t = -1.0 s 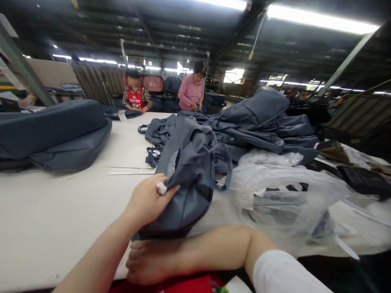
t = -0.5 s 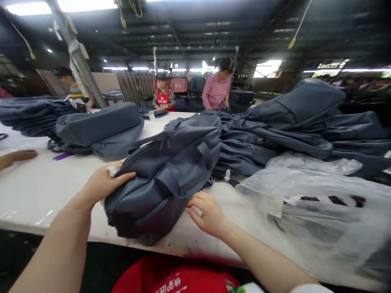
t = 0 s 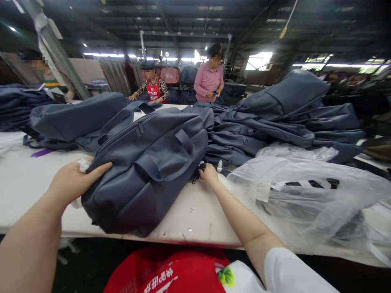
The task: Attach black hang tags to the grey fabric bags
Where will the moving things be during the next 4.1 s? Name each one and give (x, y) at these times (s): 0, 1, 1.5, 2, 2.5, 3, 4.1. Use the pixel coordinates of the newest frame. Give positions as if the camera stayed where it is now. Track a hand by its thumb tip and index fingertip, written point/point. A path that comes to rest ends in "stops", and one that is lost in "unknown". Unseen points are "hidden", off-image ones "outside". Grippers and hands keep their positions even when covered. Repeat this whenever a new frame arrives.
bunch of black and white hang tags: hidden hidden hidden hidden (205, 193) (199, 219) (196, 232)
white cloth rag: (83, 166) (146, 215) (174, 236) (174, 258) (147, 274) (136, 274) (186, 239)
folded dark shoulder strap: (206, 171) (220, 186) stops
right hand: (199, 170)/(202, 167) (229, 195)/(225, 187) (260, 181)/(261, 178) unknown

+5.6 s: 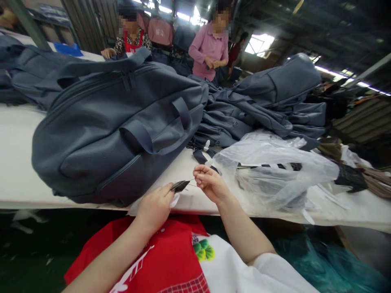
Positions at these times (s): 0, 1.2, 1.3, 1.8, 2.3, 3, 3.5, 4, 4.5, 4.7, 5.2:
bunch of black and white hang tags: (180, 187) (178, 183) (175, 181) (174, 188) (170, 183) (174, 209) (168, 212) (170, 203) (129, 241) (118, 260) (120, 254)
white cloth rag: (173, 201) (168, 196) (165, 193) (166, 200) (161, 196) (150, 210) (147, 211) (154, 197) (128, 209) (123, 223) (115, 222)
left hand: (171, 196)/(174, 192) (161, 194)/(173, 185) (163, 192)/(173, 185) (160, 197)/(172, 190) (152, 193)/(166, 182) (173, 206)/(167, 210) (170, 210)/(171, 203) (158, 199)/(163, 190) (140, 207)/(143, 198) (139, 229)/(141, 218) (126, 219)/(132, 212)
right hand: (198, 176)/(196, 169) (197, 162)/(195, 164) (195, 163)/(193, 166) (179, 186)/(180, 190) (183, 169)/(181, 167) (183, 193)/(182, 193) (177, 180)/(178, 182) (176, 198)/(184, 203) (157, 204)/(153, 199) (145, 197)/(147, 195) (136, 196)/(142, 192)

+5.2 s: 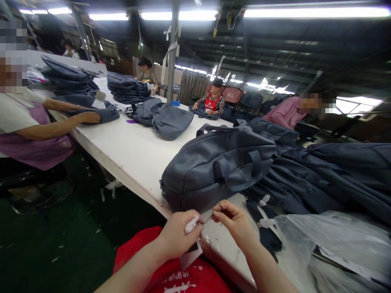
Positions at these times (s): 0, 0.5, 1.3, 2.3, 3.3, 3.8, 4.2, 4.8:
grey fabric bag with handles: (215, 169) (215, 169) (229, 177) (229, 178) (235, 180) (239, 181) (230, 180) (237, 184)
bunch of black and white hang tags: (191, 254) (195, 251) (217, 188) (211, 181) (231, 187) (243, 191) (249, 204) (247, 211)
white cloth rag: (192, 225) (189, 215) (224, 159) (206, 164) (217, 167) (224, 169) (212, 142) (236, 140)
left hand: (201, 228)/(203, 225) (208, 219)/(206, 228) (225, 161)/(224, 166) (225, 154)/(217, 160) unknown
right hand: (213, 214)/(214, 214) (215, 198)/(210, 195) (253, 150)/(243, 152) (245, 176)/(241, 176) (214, 206)/(208, 186) (252, 194)/(246, 186) (253, 208)/(249, 197) (257, 225)/(250, 217)

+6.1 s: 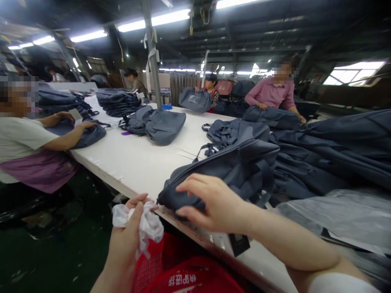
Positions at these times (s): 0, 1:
white cloth rag: (139, 221) (188, 183)
left hand: (143, 201)/(144, 196) (190, 181)/(188, 179)
right hand: (182, 209)/(178, 192) (201, 185)/(194, 178)

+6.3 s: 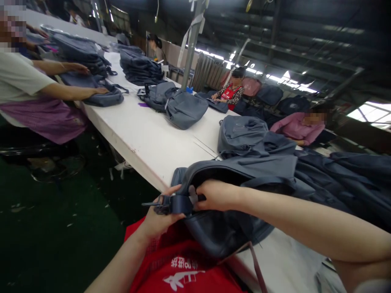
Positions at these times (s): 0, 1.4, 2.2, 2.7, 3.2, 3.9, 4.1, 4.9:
grey fabric bag with handles: (229, 203) (235, 203) (238, 203) (238, 205) (261, 207) (263, 216) (261, 218) (262, 211)
white cloth rag: (160, 228) (172, 225) (171, 214) (207, 166) (230, 172) (264, 181) (257, 179) (300, 191)
left hand: (185, 214)/(179, 189) (180, 209)/(181, 206) (179, 208)/(176, 209) (218, 170)/(208, 169) unknown
right hand: (197, 209)/(201, 203) (191, 209)/(191, 210) (192, 214)/(192, 207) (222, 223)/(222, 207) (310, 203)/(297, 200) (315, 202)/(300, 185) (310, 203)/(298, 186) (289, 191)/(285, 180)

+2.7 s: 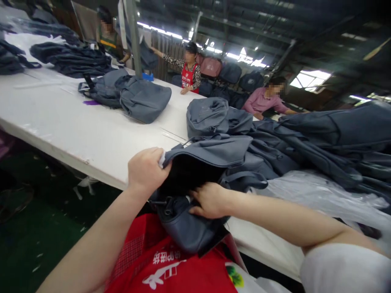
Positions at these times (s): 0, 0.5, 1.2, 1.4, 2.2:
grey fabric bag with handles: (202, 187) (216, 184) (222, 190) (221, 193) (222, 186)
white cloth rag: (162, 159) (187, 158) (219, 158) (214, 158) (248, 159)
right hand: (190, 208)/(191, 192) (254, 168)/(245, 168) (261, 164)/(249, 153) (257, 166)/(247, 154) (243, 161)/(239, 151)

